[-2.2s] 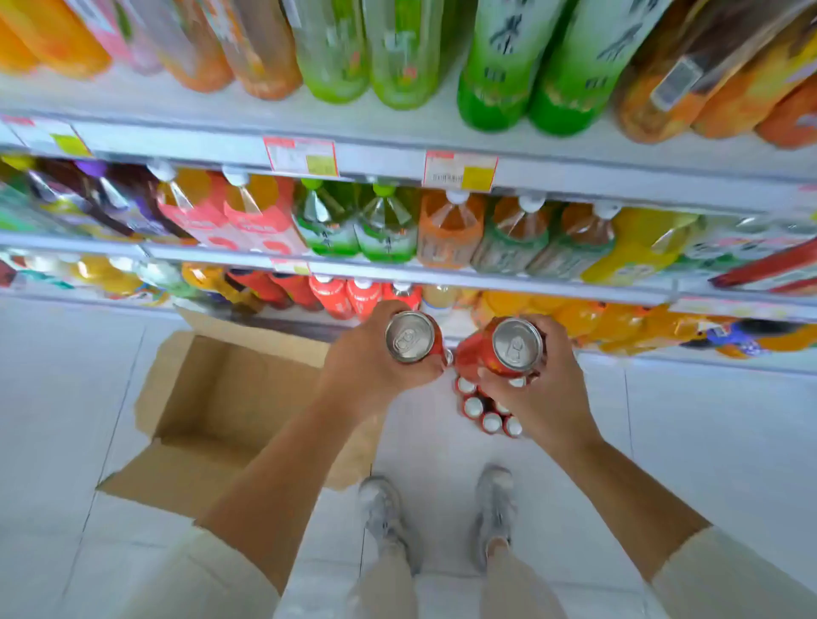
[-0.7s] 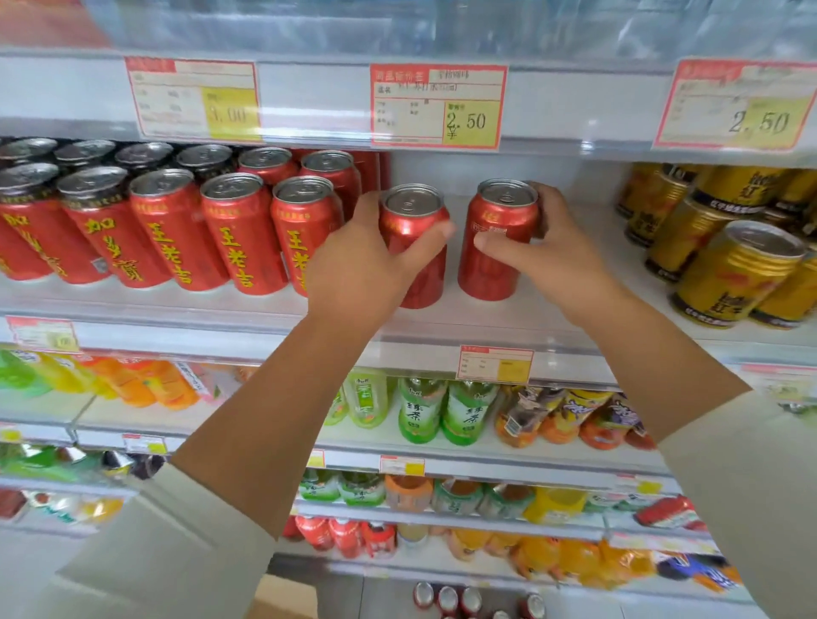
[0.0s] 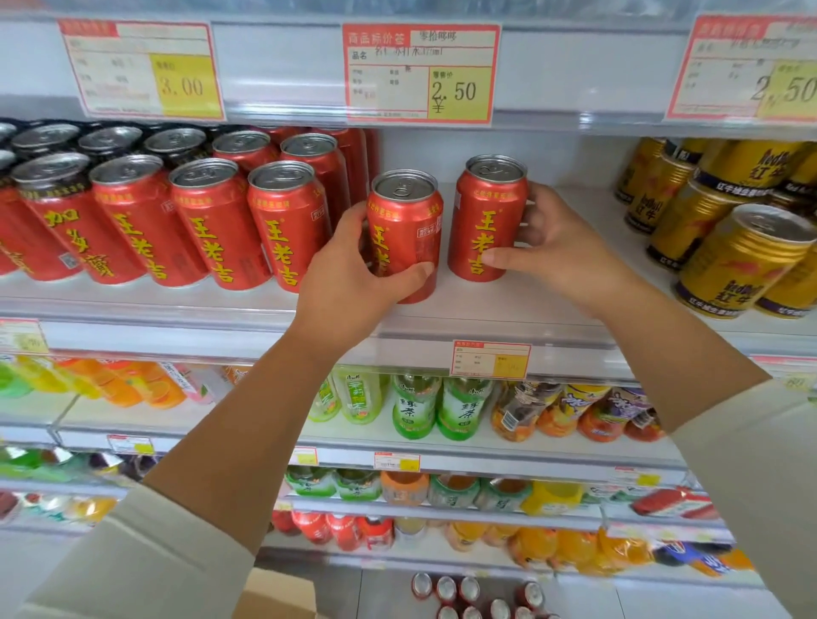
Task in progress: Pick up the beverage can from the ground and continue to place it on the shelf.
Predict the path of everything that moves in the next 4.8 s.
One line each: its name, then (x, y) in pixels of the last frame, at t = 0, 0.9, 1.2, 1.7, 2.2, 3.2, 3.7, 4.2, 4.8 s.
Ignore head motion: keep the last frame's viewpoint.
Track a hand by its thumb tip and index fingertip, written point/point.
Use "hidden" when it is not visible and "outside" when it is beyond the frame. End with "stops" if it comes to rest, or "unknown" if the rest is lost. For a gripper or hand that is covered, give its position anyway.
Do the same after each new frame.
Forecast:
red herbal tea can: (486, 219) (407, 142) stops
red herbal tea can: (405, 235) (376, 241) (377, 241) (390, 244) (408, 188) (396, 171) stops
left hand: (435, 269)/(384, 206) (401, 276)/(343, 216) (404, 278)/(345, 217) (356, 251)/(363, 209) (345, 320)/(333, 300) (356, 439)/(363, 411) outside outside/(430, 612) outside/(431, 607)
right hand: (479, 261)/(502, 189) (405, 176)/(429, 142) (397, 175)/(426, 142) (355, 293)/(393, 206) (386, 216)/(421, 179) (505, 337)/(511, 304) outside outside outside

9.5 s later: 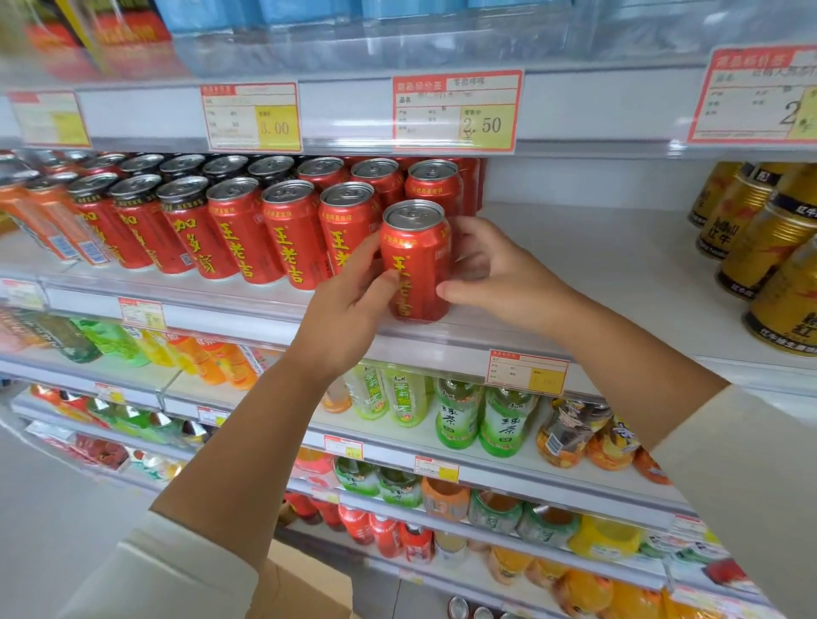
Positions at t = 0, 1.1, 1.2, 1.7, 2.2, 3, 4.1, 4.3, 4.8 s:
red herbal tea can: (416, 260) (412, 244) (410, 245) hidden hidden hidden (416, 241) stops
red herbal tea can: hidden hidden hidden outside outside outside (714, 574) (762, 432) (684, 273)
red herbal tea can: outside outside outside outside outside outside (540, 439) (503, 345) (493, 257)
left hand: (392, 273)/(399, 229) (366, 277)/(340, 269) (364, 281)/(343, 268) (466, 602)/(459, 568) outside outside (580, 524)/(552, 406) (542, 404)/(506, 299) (545, 264)/(478, 207)
right hand: (434, 290)/(437, 227) (399, 272)/(442, 228) (410, 275)/(455, 233) (577, 618)/(577, 593) outside outside (654, 574)/(756, 536) (672, 439)/(778, 356) (631, 270)/(654, 204)

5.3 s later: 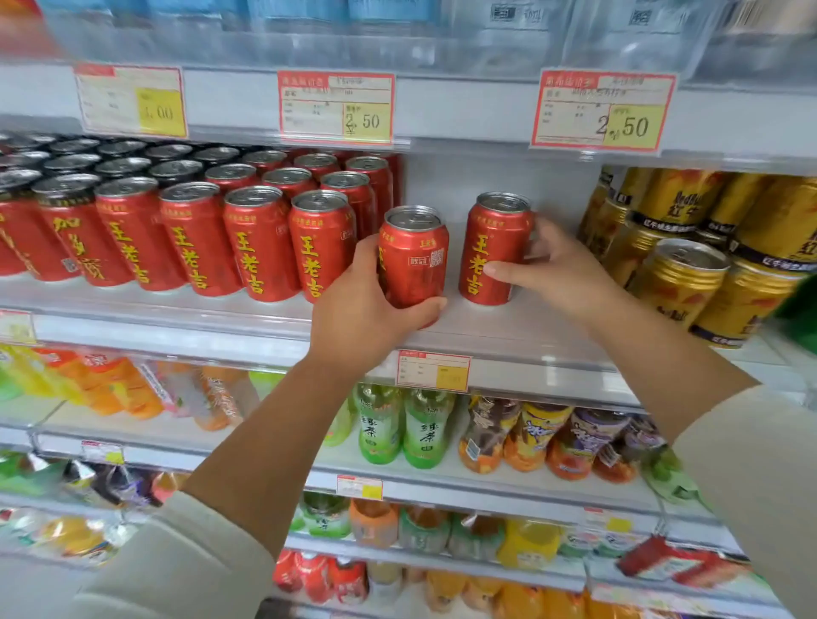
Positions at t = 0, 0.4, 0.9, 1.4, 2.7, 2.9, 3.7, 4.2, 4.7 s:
red herbal tea can: (494, 249) (468, 219) (431, 191) (419, 169) (419, 169) (419, 169) hidden hidden hidden
red herbal tea can: (414, 262) (396, 263) (395, 265) (395, 264) (424, 210) stops
left hand: (445, 300)/(386, 234) (428, 291)/(361, 230) (425, 293)/(360, 235) (426, 293)/(360, 236) (368, 345)/(316, 318) (369, 346)/(316, 318) (424, 518)/(435, 486) outside outside
right hand: (483, 269)/(510, 215) (444, 244)/(475, 207) (417, 210)/(436, 190) (426, 203)/(467, 175) (400, 232)/(435, 204) (399, 226)/(436, 197) (554, 386)/(553, 368) outside outside

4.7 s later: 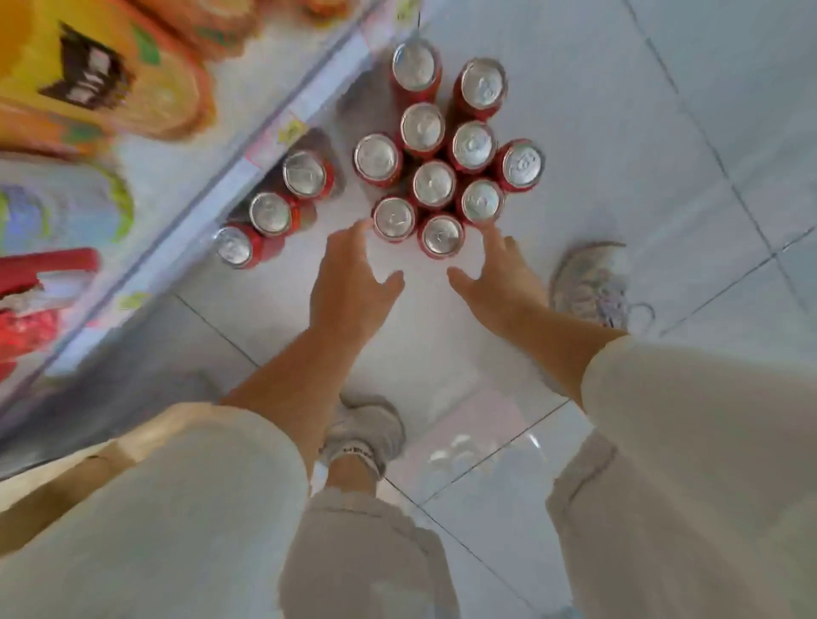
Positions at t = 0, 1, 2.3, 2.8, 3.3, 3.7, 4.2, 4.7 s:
red herbal tea can: (442, 236) (462, 226) hidden hidden hidden hidden hidden hidden
red herbal tea can: (394, 218) (326, 239) hidden hidden hidden hidden hidden hidden
left hand: (403, 273)/(365, 221) (381, 273)/(321, 190) unknown
right hand: (455, 266)/(479, 219) (440, 271)/(499, 182) unknown

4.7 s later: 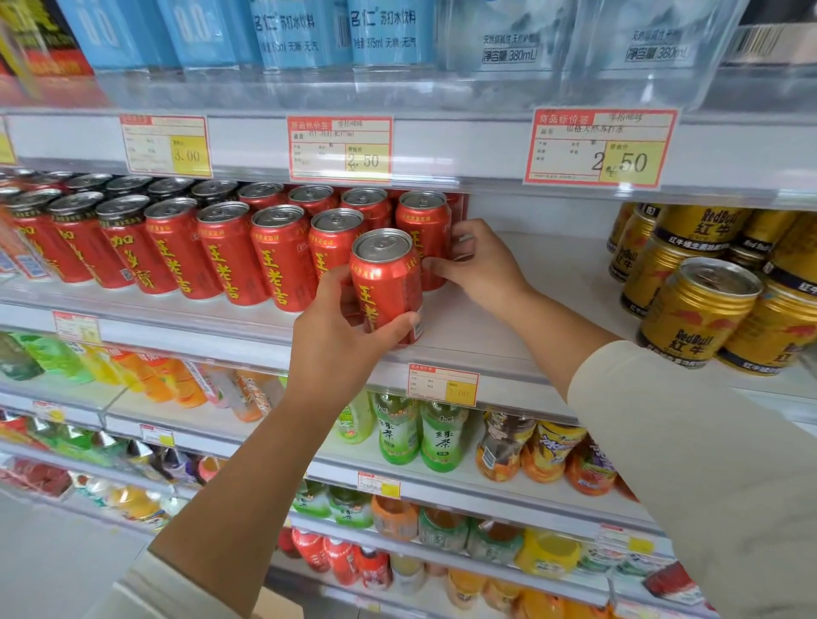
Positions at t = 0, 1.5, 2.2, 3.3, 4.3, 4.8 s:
red herbal tea can: (424, 236) (416, 213) stops
red herbal tea can: (387, 286) (396, 271) (381, 257) stops
red herbal tea can: outside outside outside outside outside (671, 449)
red herbal tea can: outside outside outside outside (575, 613) (486, 388)
left hand: (415, 318)/(366, 268) (361, 352)/(348, 326) (427, 516)/(448, 500) outside outside/(578, 598) (503, 454)/(497, 367)
right hand: (421, 264)/(446, 236) (392, 300)/(426, 257) (550, 463)/(559, 440) outside outside (629, 469)/(711, 418)

